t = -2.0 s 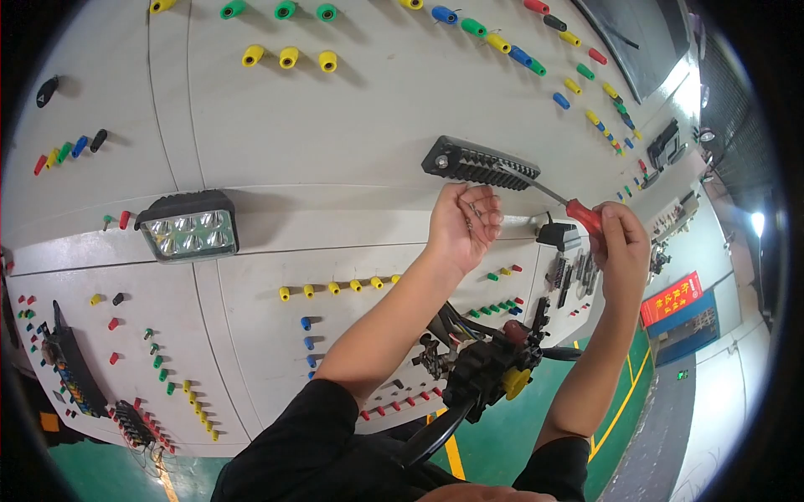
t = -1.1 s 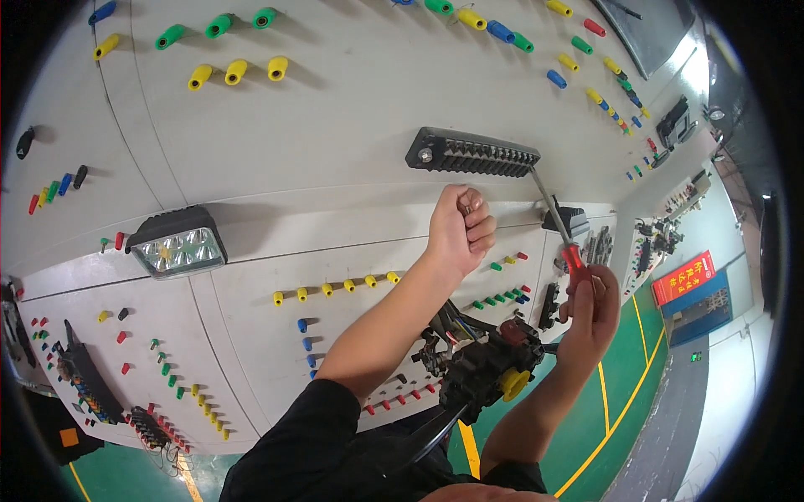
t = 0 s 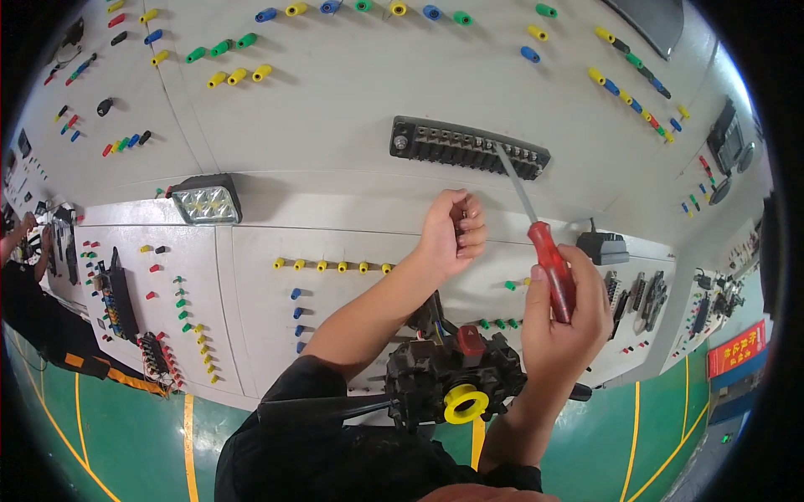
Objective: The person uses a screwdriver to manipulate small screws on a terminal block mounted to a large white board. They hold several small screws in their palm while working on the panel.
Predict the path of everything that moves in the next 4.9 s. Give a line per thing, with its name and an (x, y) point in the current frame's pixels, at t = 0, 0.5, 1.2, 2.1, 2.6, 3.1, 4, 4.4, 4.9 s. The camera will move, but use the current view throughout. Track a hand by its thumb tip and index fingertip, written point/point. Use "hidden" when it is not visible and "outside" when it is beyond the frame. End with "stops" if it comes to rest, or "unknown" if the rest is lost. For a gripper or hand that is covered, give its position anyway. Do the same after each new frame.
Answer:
red-handled screwdriver: (538, 228) (549, 226) (522, 216) (523, 218) (525, 217) (526, 215) (527, 216) (520, 211) (509, 213)
handful of small screws: (457, 223) (453, 208) (464, 213) stops
left hand: (463, 190)/(465, 214) (460, 185)/(461, 209) (468, 190)/(469, 216) (474, 196)/(472, 218) stops
right hand: (548, 271)/(564, 253) (567, 265)/(578, 239) (539, 251)/(548, 228) (540, 251)/(550, 230) (545, 250)/(553, 227) (545, 250)/(554, 226) (546, 247)/(556, 227) (544, 252)/(547, 222) (520, 248)/(532, 221)

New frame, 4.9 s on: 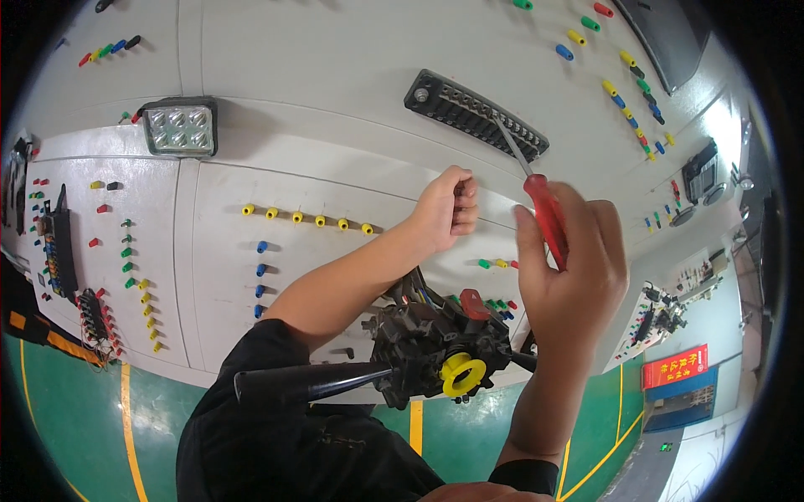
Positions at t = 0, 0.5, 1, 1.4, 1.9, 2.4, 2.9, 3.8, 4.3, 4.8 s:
red-handled screwdriver: (534, 183) (540, 180) (539, 181) (535, 182) (547, 175) (542, 178) (539, 181) (547, 180) (544, 186) (552, 183)
left hand: (467, 174)/(461, 195) (467, 172)/(461, 194) (470, 172)/(462, 194) (469, 173)/(461, 194) (468, 173)/(462, 194) (470, 172)/(463, 193) (467, 173)/(461, 194) (465, 171)/(461, 190) (453, 168)/(473, 178) (455, 170)/(478, 180)
right hand: (537, 218)/(558, 193) (554, 212)/(581, 207) (544, 219)/(575, 211) (547, 226)/(564, 212) (567, 216)/(589, 192) (562, 214)/(587, 188) (556, 218)/(578, 189) (574, 217)/(592, 196) (564, 218)/(595, 198) (575, 218)/(604, 206)

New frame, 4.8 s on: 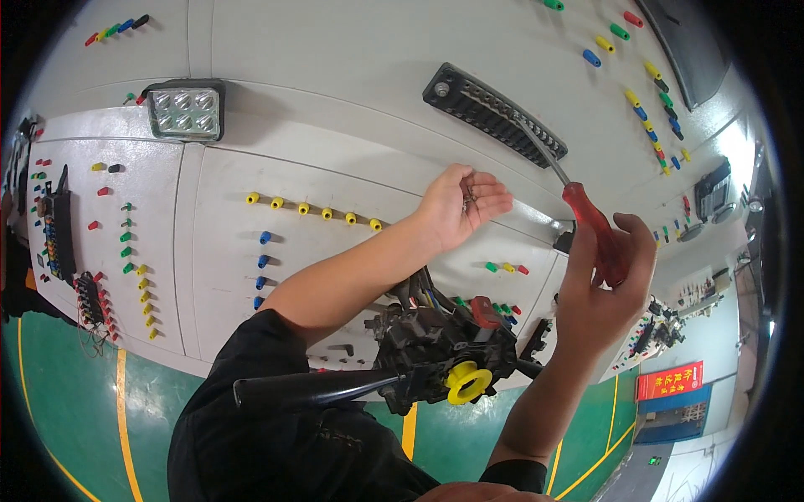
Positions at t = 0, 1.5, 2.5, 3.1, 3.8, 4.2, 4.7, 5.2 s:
red-handled screwdriver: (572, 191) (567, 189) (566, 194) (563, 194) (573, 189) (572, 200) (585, 212) (571, 199)
left hand: (468, 169)/(491, 181) (476, 182)/(484, 175) (476, 176)/(481, 178) (474, 185)/(481, 182) (469, 161)/(470, 177) (465, 157)/(459, 172) (465, 172)/(467, 185) (464, 170)/(464, 186)
right hand: (593, 230)/(623, 219) (583, 231)/(613, 209) (598, 232)/(622, 197) (586, 235)/(622, 200) (593, 233)/(619, 212) (586, 232)/(609, 229) (559, 241)/(591, 224) (563, 240)/(609, 211)

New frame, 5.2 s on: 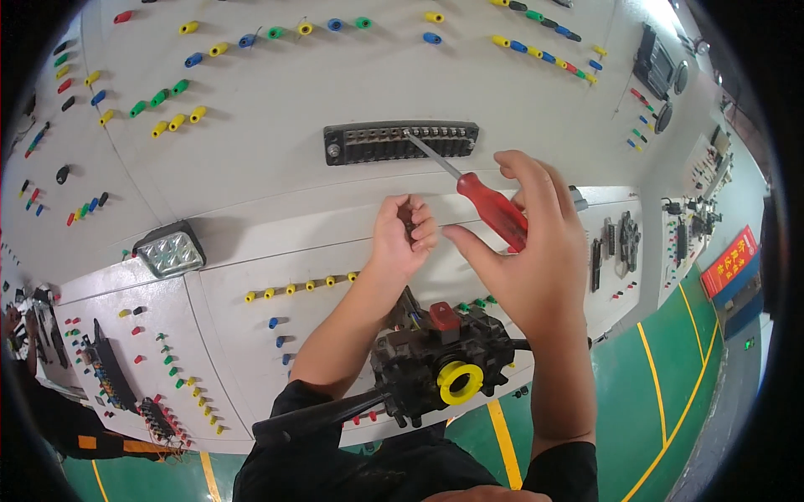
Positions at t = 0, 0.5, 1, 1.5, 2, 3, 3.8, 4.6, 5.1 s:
red-handled screwdriver: (466, 183) (469, 190) (452, 189) (457, 190) (464, 191) (486, 172) (471, 92) (468, 96) (488, 109)
left hand: (405, 195)/(411, 209) (409, 198)/(415, 212) (410, 196)/(415, 208) (406, 194)/(412, 207) (411, 197)/(417, 210) (406, 196)/(414, 207) (403, 194)/(416, 199) (402, 193)/(422, 193) (402, 194)/(423, 193)
right hand: (481, 221)/(507, 171) (481, 216)/(504, 176) (470, 227)/(494, 193) (473, 235)/(497, 206) (486, 232)/(510, 202) (523, 185)/(530, 178) (502, 51)/(528, 67) (493, 58)/(519, 72) (525, 69)/(548, 77)

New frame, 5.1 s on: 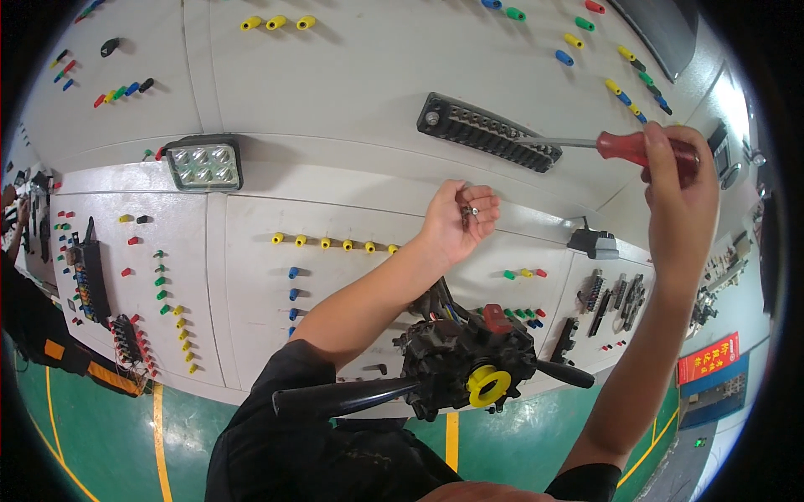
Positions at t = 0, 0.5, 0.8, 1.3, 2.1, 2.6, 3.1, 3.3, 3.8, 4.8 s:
red-handled screwdriver: (603, 144) (603, 196) (594, 188) (578, 189) (569, 201) (565, 204) (552, 216) (556, 207) (559, 212) (555, 216)
handful of small screws: (469, 212) (463, 210) (465, 209) (463, 206) (469, 214) (472, 219) (487, 226) stops
left hand: (467, 183)/(489, 190) (474, 188)/(472, 204) (474, 187)/(469, 206) (470, 184)/(467, 203) (480, 190)/(475, 211) (482, 193)/(478, 213) (499, 204)/(494, 220) (502, 204)/(497, 220) (501, 201)/(498, 213) (496, 197)/(494, 211)
right hand: (652, 130)/(657, 142) (641, 221)/(654, 212) (620, 222)/(641, 214) (596, 222)/(623, 213) (583, 231)/(602, 200) (595, 236)/(603, 217) (555, 252)/(589, 233) (565, 238)/(599, 223) (574, 244)/(598, 224) (552, 253)/(597, 230)

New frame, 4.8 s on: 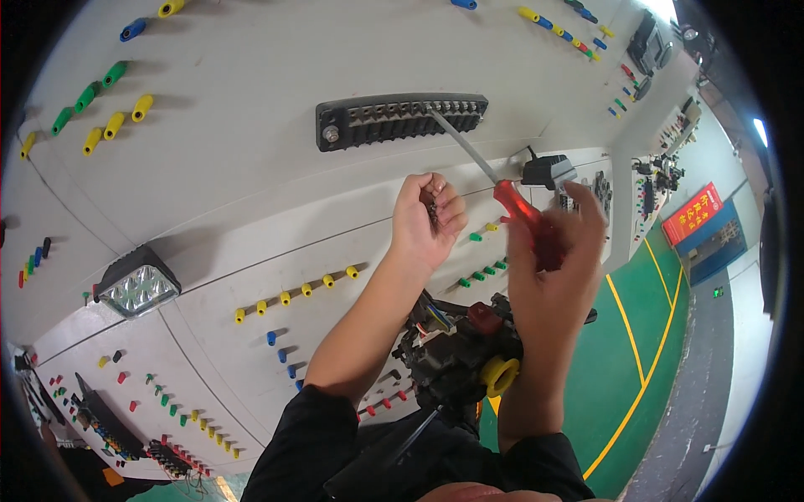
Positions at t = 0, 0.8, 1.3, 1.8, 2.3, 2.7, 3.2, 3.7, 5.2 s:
red-handled screwdriver: (502, 190) (500, 189) (510, 181) (506, 183) (505, 186) (503, 191) (493, 211) (440, 275) (518, 180)
left hand: (430, 176)/(433, 192) (429, 175)/(432, 190) (428, 173)/(431, 188) (426, 173)/(429, 187) (425, 172)/(428, 187) (423, 173)/(427, 188) (424, 172)/(427, 187) (423, 172)/(426, 189) (415, 168)/(418, 183)
right hand: (512, 230)/(554, 189) (541, 241)/(566, 218) (537, 250)/(560, 219) (540, 255)/(566, 213) (534, 241)/(580, 201) (538, 230)/(582, 190) (519, 226)/(547, 186) (473, 255)/(501, 228) (546, 217)/(562, 197)

